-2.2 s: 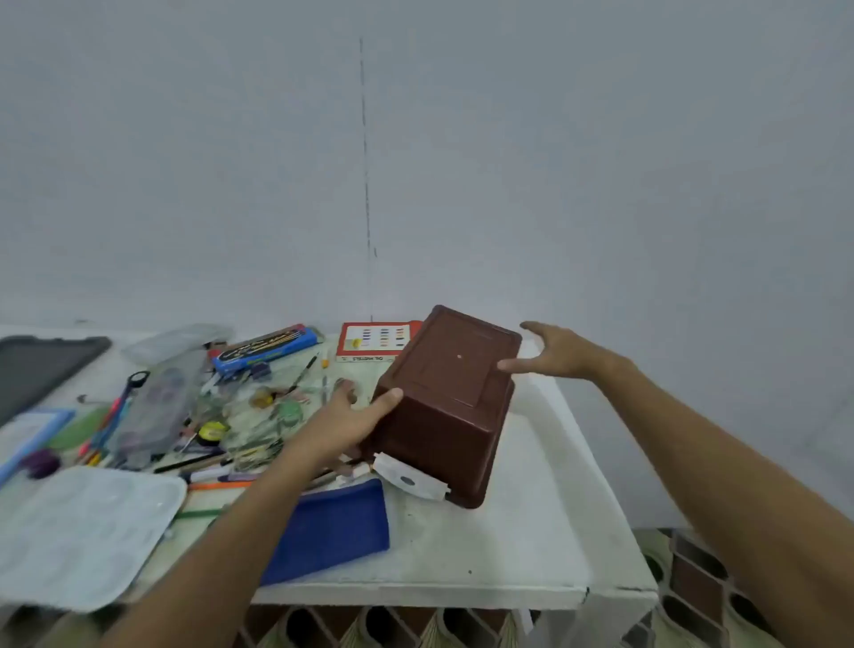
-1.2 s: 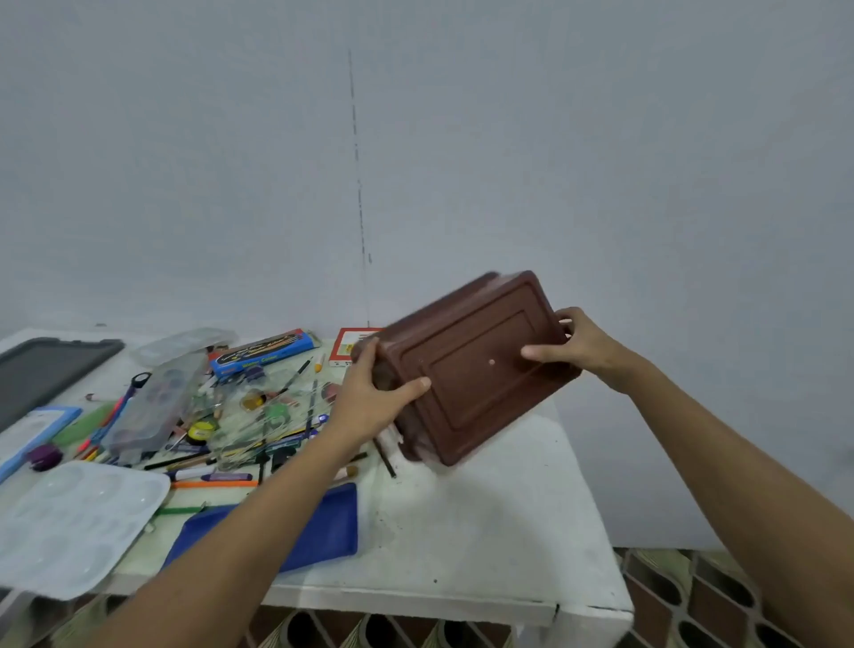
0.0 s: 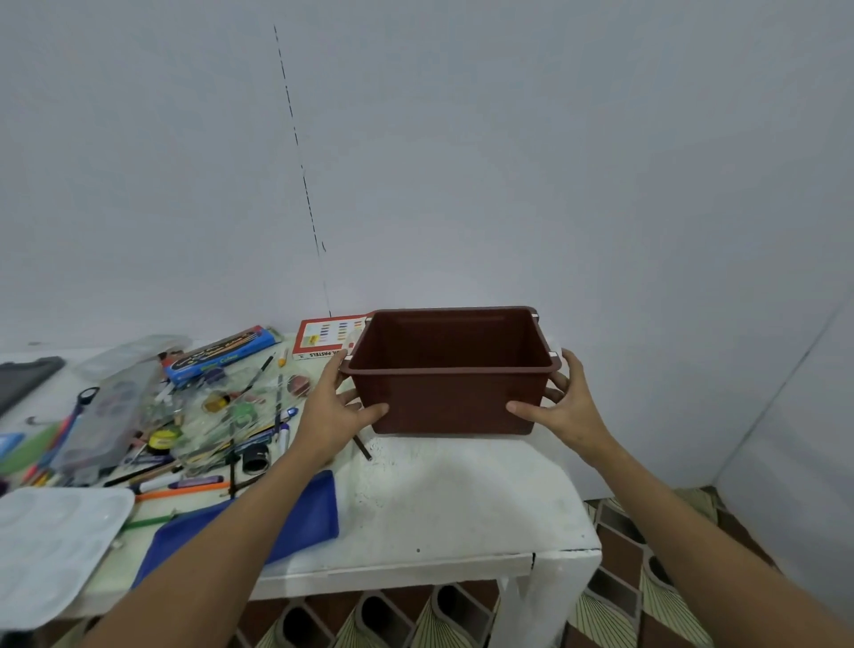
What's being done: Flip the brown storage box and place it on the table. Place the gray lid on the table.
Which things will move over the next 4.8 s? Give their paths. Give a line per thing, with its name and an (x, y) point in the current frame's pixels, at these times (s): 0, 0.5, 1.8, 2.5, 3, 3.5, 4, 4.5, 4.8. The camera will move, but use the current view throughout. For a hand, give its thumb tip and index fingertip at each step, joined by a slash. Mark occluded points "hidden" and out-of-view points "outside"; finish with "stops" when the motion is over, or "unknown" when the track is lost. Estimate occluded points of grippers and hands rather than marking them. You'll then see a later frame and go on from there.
brown storage box: (451, 370) (450, 368) (443, 353) stops
gray plastic lid: (21, 378) (21, 378) (21, 378) outside outside outside (312, 235) (446, 281) (461, 424)
left hand: (391, 408)/(347, 349) (387, 392)/(367, 348) (68, 381)/(56, 365) outside outside outside (178, 255)/(183, 235) (334, 332)/(322, 260) (359, 529)/(328, 401)
right hand: (510, 409)/(556, 347) (507, 390)/(522, 346) (134, 377)/(153, 332) outside outside outside/(30, 242) (341, 194)/(374, 208) (525, 336)/(524, 261) (557, 535)/(542, 417)

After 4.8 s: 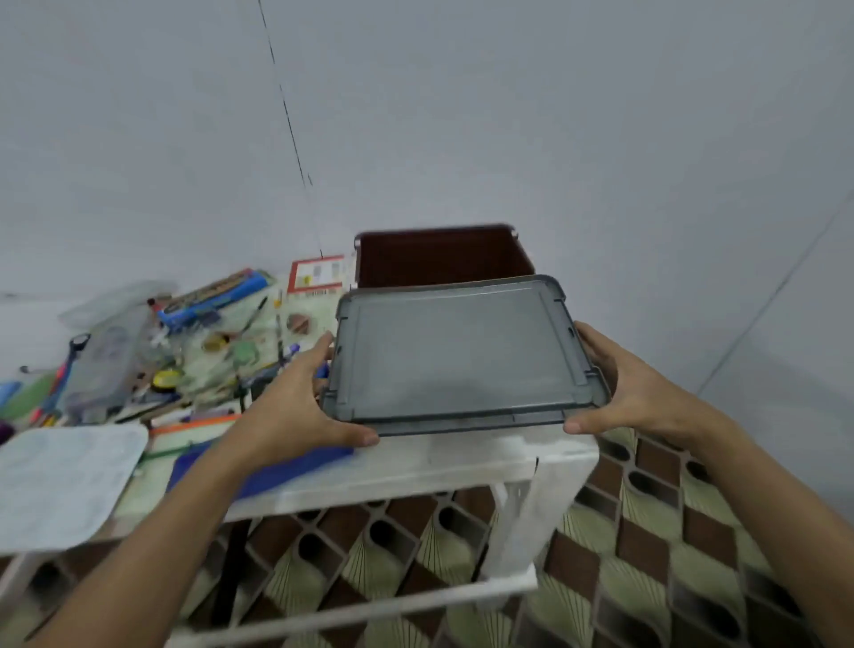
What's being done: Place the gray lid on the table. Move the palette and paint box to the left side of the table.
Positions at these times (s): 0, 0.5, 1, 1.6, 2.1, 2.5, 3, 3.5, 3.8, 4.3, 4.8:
gray plastic lid: (462, 354) (483, 415) (476, 403) (478, 406) (508, 377) (508, 377) (508, 377) (508, 377) (508, 377) hidden hidden
light blue colour pencil pack: (7, 393) (7, 393) (7, 393) (7, 393) (7, 393) (7, 393) outside outside outside outside outside
white paint palette: (64, 484) (64, 484) (64, 484) (64, 484) (64, 484) (64, 484) (64, 484) (88, 496) (65, 472) outside outside
left hand: (380, 438)/(336, 328) (425, 501)/(382, 395) (430, 488)/(387, 404) (381, 417)/(349, 378) (107, 422)/(94, 401) outside outside outside outside outside outside
right hand: (565, 434)/(549, 331) (584, 483)/(575, 394) (570, 469)/(571, 388) (479, 440)/(488, 360) (190, 432)/(194, 392) (13, 405)/(72, 361) (54, 392)/(92, 351) (17, 471)/(52, 436) outside/(33, 416) outside outside

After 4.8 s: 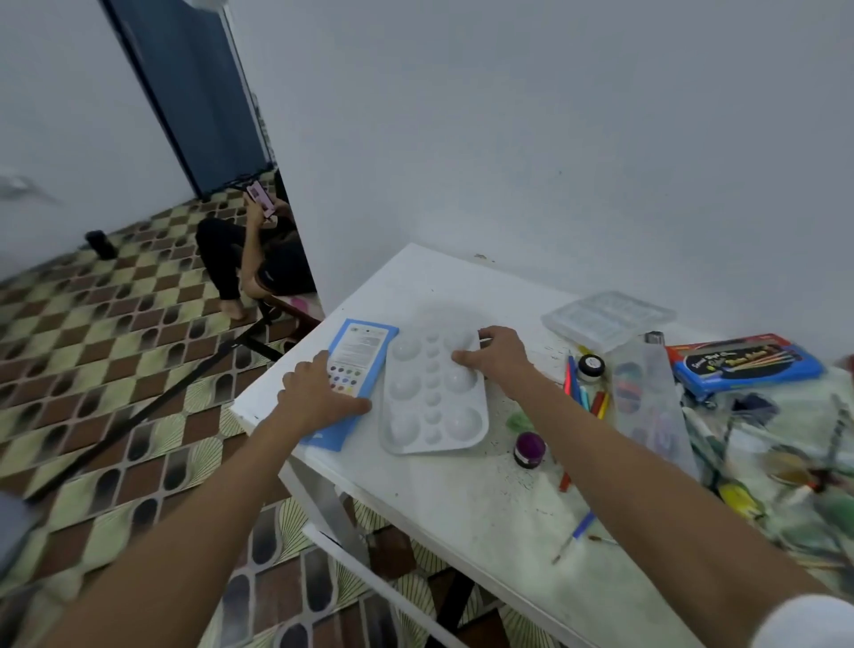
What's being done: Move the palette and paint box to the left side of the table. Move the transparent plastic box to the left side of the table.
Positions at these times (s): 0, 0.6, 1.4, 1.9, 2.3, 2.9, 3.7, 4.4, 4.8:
clear ribbed plastic tray: (607, 319) (607, 319) (621, 316) (609, 317) (566, 291) (559, 320) (337, 355) (358, 342) (355, 350)
blue and red paint box: (742, 363) (742, 363) (708, 368) (722, 376) (743, 320) (716, 362) (442, 379) (452, 364) (451, 353)
left hand: (371, 402)/(323, 351) (511, 336)/(487, 290) (629, 347)/(585, 291) (626, 348)/(571, 284) (581, 328)/(526, 260) (568, 364)/(516, 284) (359, 379)/(287, 344) (401, 359)/(350, 322) (670, 398)/(655, 363)
right hand: (449, 356)/(467, 341) (571, 331)/(596, 303) (755, 400)/(728, 332) (745, 394)/(717, 349) (767, 342)/(752, 295) (701, 397)/(715, 349) (412, 377)/(454, 354) (434, 362)/(489, 335) (754, 432)/(784, 403)

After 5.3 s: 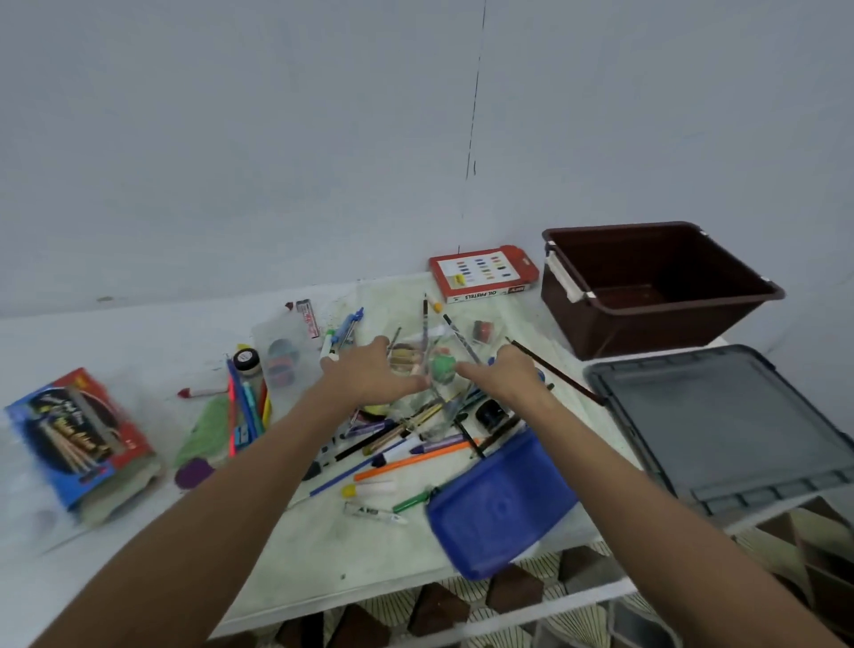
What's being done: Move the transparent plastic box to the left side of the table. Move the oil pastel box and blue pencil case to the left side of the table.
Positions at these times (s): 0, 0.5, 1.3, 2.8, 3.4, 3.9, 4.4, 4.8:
transparent plastic box cover: (398, 367) (394, 356) (182, 295) (96, 439) stops
transparent plastic box: (451, 374) (445, 364) (274, 344) (135, 449) stops
red oil pastel box: (482, 273) (482, 273) (482, 273) (482, 273) (480, 273) (476, 273) (438, 268) (399, 336)
left hand: (442, 377)/(388, 344) (423, 368)/(380, 330) (205, 339)/(125, 314) (198, 365)/(165, 345) (412, 301)/(395, 288) (480, 296)/(452, 269) (437, 302)/(404, 250) (388, 373)/(346, 320)
right hand: (458, 365)/(485, 374) (428, 366)/(462, 370) (265, 347)/(292, 319) (277, 327)/(285, 312) (473, 279)/(496, 265) (492, 286)/(520, 260) (465, 289)/(478, 263) (486, 429)/(491, 366)

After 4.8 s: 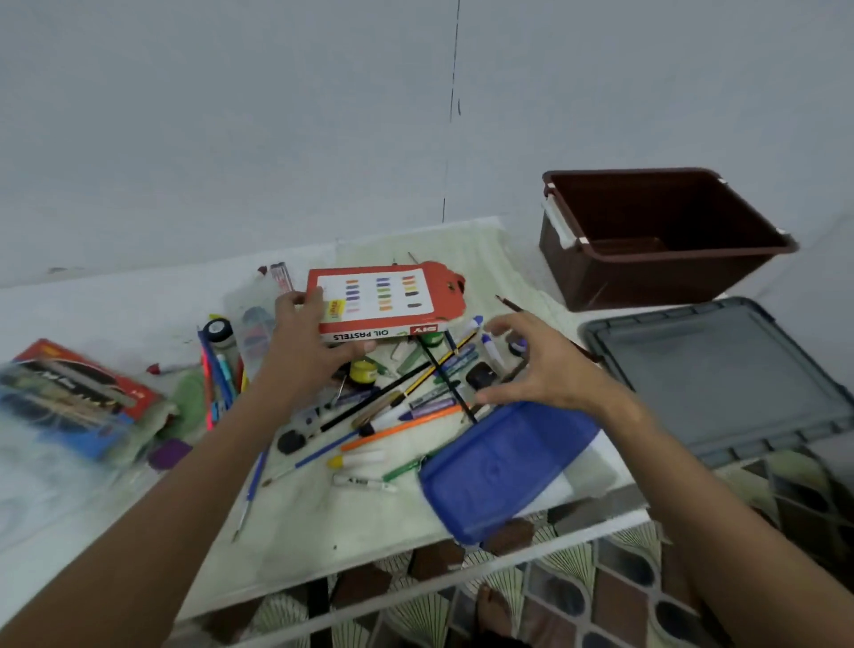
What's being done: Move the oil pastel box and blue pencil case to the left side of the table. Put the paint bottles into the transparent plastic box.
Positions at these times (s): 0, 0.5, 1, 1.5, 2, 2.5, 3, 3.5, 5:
red oil pastel box: (383, 299) (377, 317) (191, 275) outside outside outside stops
blue pencil case: (504, 461) (508, 451) (339, 314) outside outside outside stops
long frosted plastic box: (254, 321) (254, 321) (254, 321) (254, 321) (254, 321) (254, 321) (270, 344) (299, 322) (417, 489)
left hand: (372, 340)/(324, 285) (369, 359)/(317, 301) (195, 327)/(113, 289) outside outside outside (232, 374)/(240, 367) (239, 356)/(196, 295) (364, 561)/(309, 468)
right hand: (477, 396)/(482, 329) (519, 448)/(509, 410) (351, 309)/(373, 310) outside outside/(14, 437) (67, 428)/(100, 379) (229, 428)/(286, 368) (327, 321)/(335, 335) (508, 544)/(502, 433)

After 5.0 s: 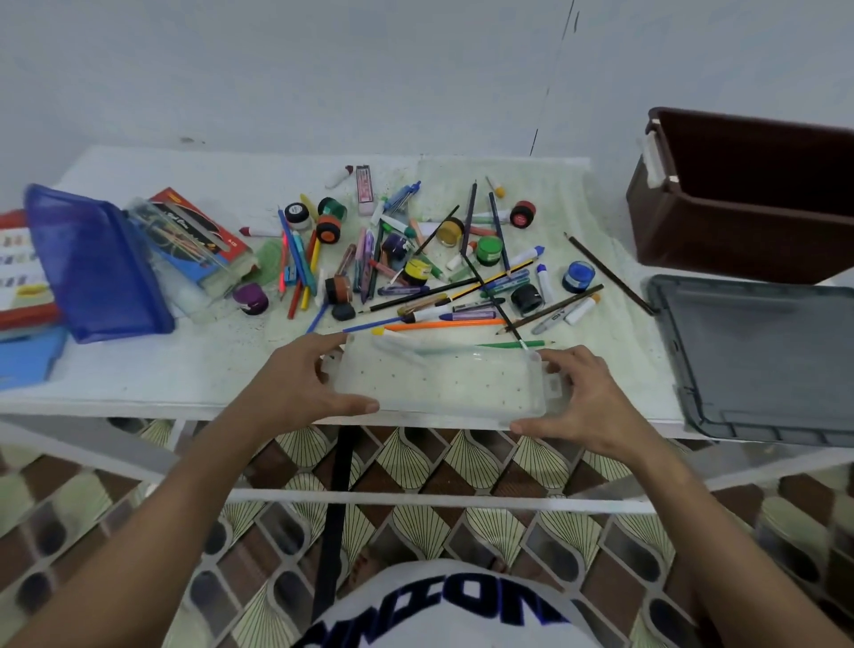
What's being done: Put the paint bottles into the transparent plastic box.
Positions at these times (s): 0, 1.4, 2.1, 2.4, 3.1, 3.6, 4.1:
long frosted plastic box: (440, 379) (443, 349) stops
purple paint bottle: (250, 298) (250, 298) (250, 298) (249, 295) (380, 303) (376, 320) (371, 324)
brown paint bottle: (336, 289) (336, 289) (336, 289) (335, 279) (423, 310) (405, 328) (401, 324)
left hand: (381, 402)/(353, 330) (384, 344)/(355, 291) (258, 304)/(238, 265) (260, 306)/(251, 276) (386, 317)/(385, 295) (383, 336)/(380, 304) (379, 330)/(375, 296)
right hand: (509, 432)/(531, 348) (495, 362)/(524, 281) (334, 292)/(320, 261) (328, 293)/(318, 271) (412, 324)/(413, 299) (399, 340)/(397, 318) (395, 334)/(395, 311)

